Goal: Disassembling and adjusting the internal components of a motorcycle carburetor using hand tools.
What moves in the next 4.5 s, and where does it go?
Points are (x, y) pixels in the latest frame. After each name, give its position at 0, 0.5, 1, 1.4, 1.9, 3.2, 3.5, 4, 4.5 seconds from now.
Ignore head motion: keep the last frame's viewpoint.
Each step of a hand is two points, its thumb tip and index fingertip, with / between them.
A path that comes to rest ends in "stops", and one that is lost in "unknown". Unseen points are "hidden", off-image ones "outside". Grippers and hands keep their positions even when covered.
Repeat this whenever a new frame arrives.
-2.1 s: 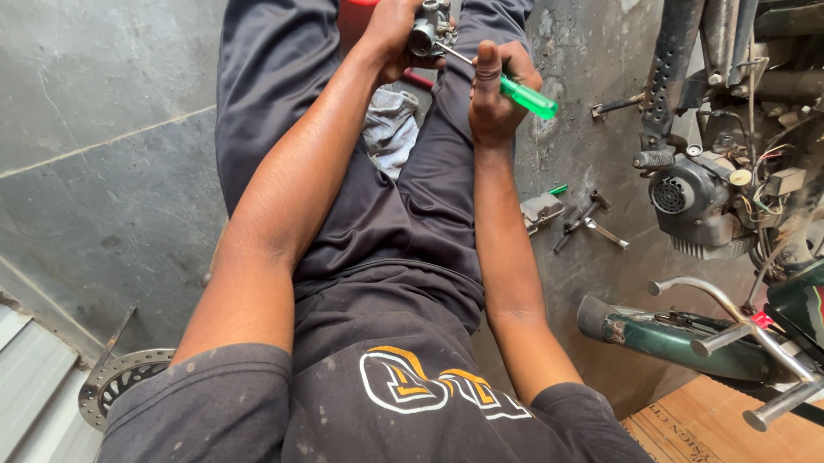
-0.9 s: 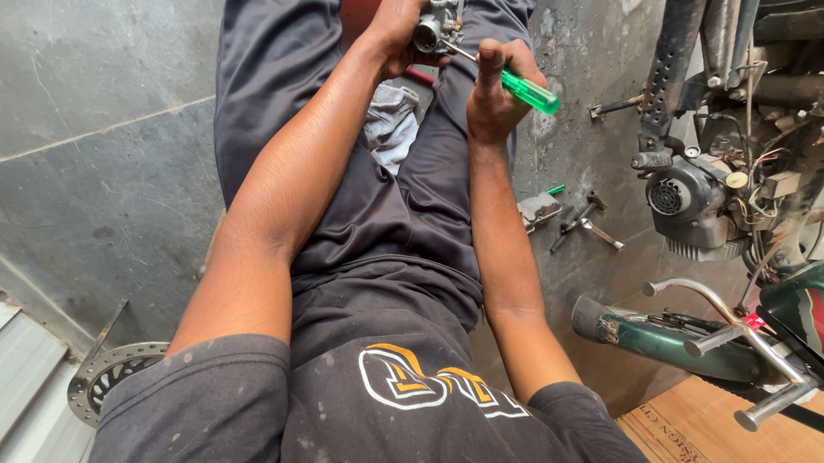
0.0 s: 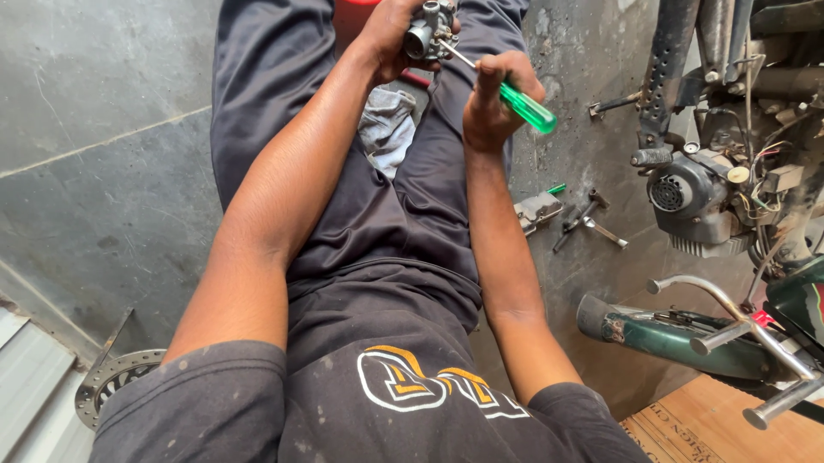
grey metal carburetor: (429, 32) (432, 34) (446, 41) (396, 166) (395, 188) (400, 159) (401, 155) stops
green-handled flathead screwdriver: (503, 90) (499, 95) (556, 150) (525, 216) (533, 213) (520, 207) (516, 208) stops
left hand: outside/(450, 11) outside/(453, 8) outside/(466, 2) (373, 114)/(416, 124) (390, 139)/(421, 163) (397, 121)/(423, 136) (394, 118)/(422, 131) (385, 116)/(413, 126) (388, 122)/(415, 131)
right hand: (487, 62)/(483, 77) (482, 66)/(475, 80) (564, 144)/(542, 126) (569, 240)/(519, 204) (574, 228)/(550, 199) (605, 223)/(543, 203) (598, 228)/(536, 203) (594, 220)/(531, 209) (598, 217)/(532, 209)

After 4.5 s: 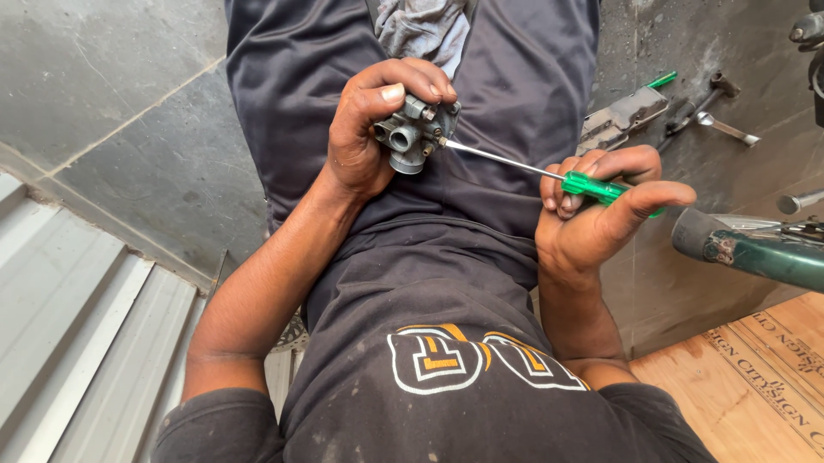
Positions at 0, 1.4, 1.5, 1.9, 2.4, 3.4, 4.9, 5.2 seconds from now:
green-handled flathead screwdriver: (566, 180) (537, 193) (540, 190) (521, 184) (555, 181) (540, 187) (547, 187) (549, 189)
left hand: (392, 96)/(430, 102) (394, 91)/(427, 98) (391, 91)/(425, 97) (410, 100)/(438, 110) (394, 91)/(426, 97) stops
right hand: (688, 203)/(594, 183) (549, 204)/(568, 184) (545, 195)/(564, 189) (556, 215)/(564, 182) (613, 198)/(615, 186) (574, 205)/(597, 187) (577, 207)/(588, 198) (575, 206)/(583, 198)

